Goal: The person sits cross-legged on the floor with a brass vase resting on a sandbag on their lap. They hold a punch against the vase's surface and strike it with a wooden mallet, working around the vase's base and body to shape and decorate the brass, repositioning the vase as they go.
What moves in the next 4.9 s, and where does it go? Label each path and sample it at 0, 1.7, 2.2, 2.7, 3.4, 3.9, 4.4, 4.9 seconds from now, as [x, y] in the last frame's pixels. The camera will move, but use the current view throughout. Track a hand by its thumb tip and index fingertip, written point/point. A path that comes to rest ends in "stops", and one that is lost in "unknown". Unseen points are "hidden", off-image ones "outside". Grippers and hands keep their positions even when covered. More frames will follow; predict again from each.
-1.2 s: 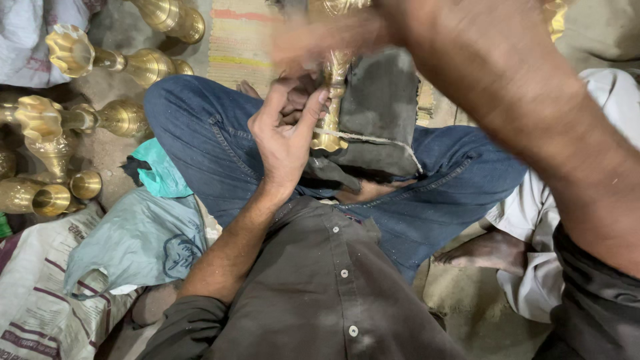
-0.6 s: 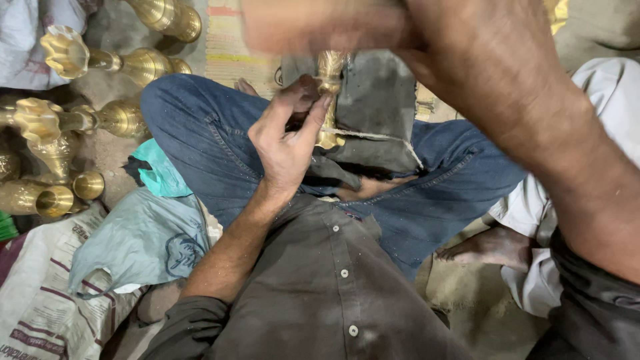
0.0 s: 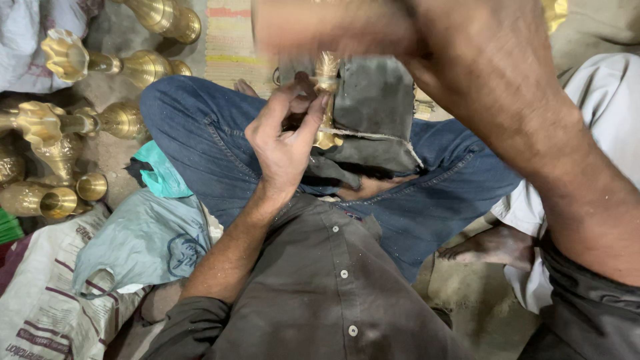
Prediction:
wooden mallet: [390, 27] outside outside outside [385, 18] [403, 41] [398, 44] [385, 39]
metal punch: [305, 86] [285, 103] [303, 99] [322, 87] [322, 100] [319, 108] [312, 109] [303, 97]
engraved brass vase: [328, 64] [346, 1] [357, 1] [369, 1] [333, 3] stops
left hand: [320, 101]/[305, 86] [305, 102]/[292, 96] [318, 103]/[311, 91] [348, 101]/[339, 78] [347, 110]/[332, 96] [344, 109]/[325, 87] [334, 109]/[319, 99] [323, 109]/[307, 95]
right hand: [429, 28]/[414, 10] outside unknown

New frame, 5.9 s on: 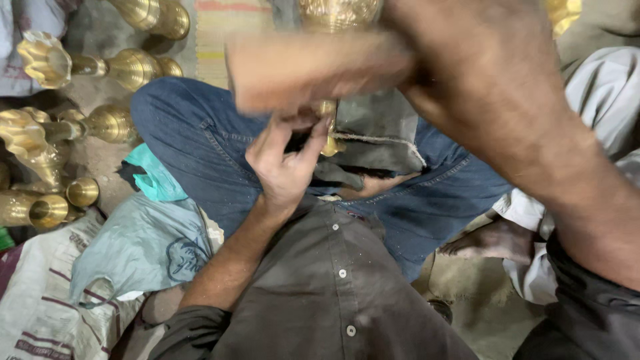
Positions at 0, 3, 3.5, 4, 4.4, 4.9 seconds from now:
wooden mallet: [385, 60] hidden [424, 41] [431, 46] [432, 41] [435, 46]
engraved brass vase: [338, 14] hidden outside stops
left hand: [324, 118]/[306, 116] [349, 93]/[336, 67] [349, 100]/[332, 82] [344, 101]/[328, 85] stops

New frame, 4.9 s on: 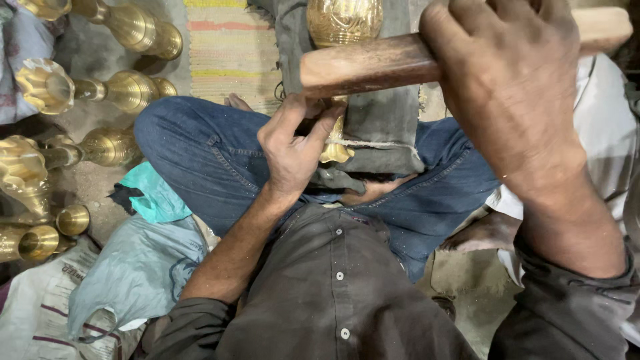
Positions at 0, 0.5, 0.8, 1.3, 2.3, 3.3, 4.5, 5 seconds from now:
wooden mallet: [425, 58] [423, 49] [423, 60] [418, 57] [422, 34] [425, 62] [429, 31] [414, 55]
left hand: [339, 110]/[323, 101] [338, 111]/[323, 90] [337, 110]/[324, 91] [334, 108]/[319, 91] [338, 111]/[325, 91] [334, 108]/[321, 87] [337, 109]/[326, 80] [338, 108]/[331, 85]
right hand: [444, 57]/[449, 38] [433, 54]/[443, 39] [445, 55]/[451, 42] [446, 61]/[450, 43] [450, 49]/[442, 16] [440, 62]/[450, 45] [420, 58]/[436, 30] [435, 65]/[442, 37]

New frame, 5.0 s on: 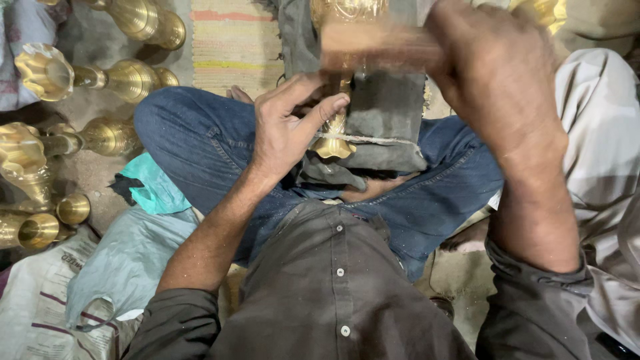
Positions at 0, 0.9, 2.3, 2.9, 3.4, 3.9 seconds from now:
wooden mallet: [420, 50] [423, 51] [418, 36] [422, 20] [430, 44] [430, 26]
right hand: [441, 61]/[449, 32] [428, 54]/[442, 24] [448, 60]/[456, 24] [450, 51]/[460, 24] [444, 56]/[454, 32] [437, 58]/[441, 24]

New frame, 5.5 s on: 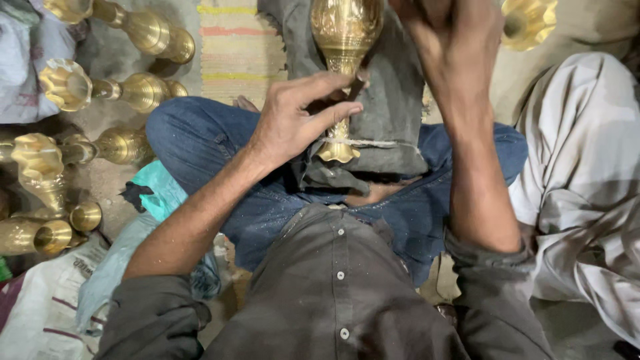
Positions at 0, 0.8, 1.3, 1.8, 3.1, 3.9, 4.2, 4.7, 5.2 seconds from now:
wooden mallet: [436, 12] [464, 74] [459, 75] [500, 67] [470, 78] [495, 91] [461, 97] [473, 78] [477, 52]
metal punch: [355, 88] [371, 79] [372, 78] [373, 81] [371, 86] [387, 87] [393, 91] [355, 78] [367, 75]
left hand: [353, 112]/[354, 82] [360, 107]/[367, 75] [362, 105]/[367, 72] [364, 106]/[370, 72] [363, 107]/[370, 75] [377, 109]/[383, 75] [379, 114]/[390, 83] [352, 99]/[354, 62] [360, 104]/[364, 64]
right hand: [406, 3]/outside [463, 95]/[469, 69] [466, 92]/[477, 72] [457, 97]/[489, 55] [461, 106]/[468, 97] [454, 108]/[473, 110] [457, 114]/[476, 111] [459, 93]/[483, 94] [486, 75]/[501, 63]

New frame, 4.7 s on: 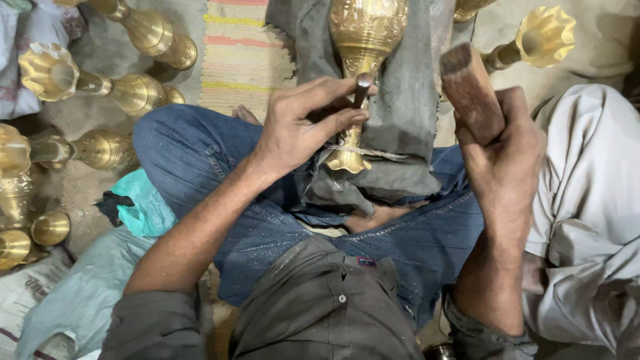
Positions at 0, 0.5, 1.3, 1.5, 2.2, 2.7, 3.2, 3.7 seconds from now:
wooden mallet: [478, 102] [485, 73] outside outside outside [436, 1] [423, 74] [392, 154]
metal punch: [361, 94] [373, 92] [328, 143] [333, 133] [330, 125] [321, 122] [331, 132] [323, 144]
engraved brass vase: [367, 24] [367, 24] [374, 27] [375, 17] [371, 16] [372, 13] [373, 4] [373, 4]
left hand: [357, 115]/[361, 78] [365, 121]/[371, 80] [339, 144]/[331, 123] [339, 145]/[331, 124] [334, 142]/[325, 119] [328, 142]/[324, 119] [331, 147]/[328, 122] [329, 152]/[329, 132]
right hand: [463, 116]/[488, 118] [494, 96]/[511, 84] [376, 25]/outside [385, 22]/outside [376, 33]/outside [384, 31]/outside [391, 114]/[420, 78] [383, 169]/[403, 142]

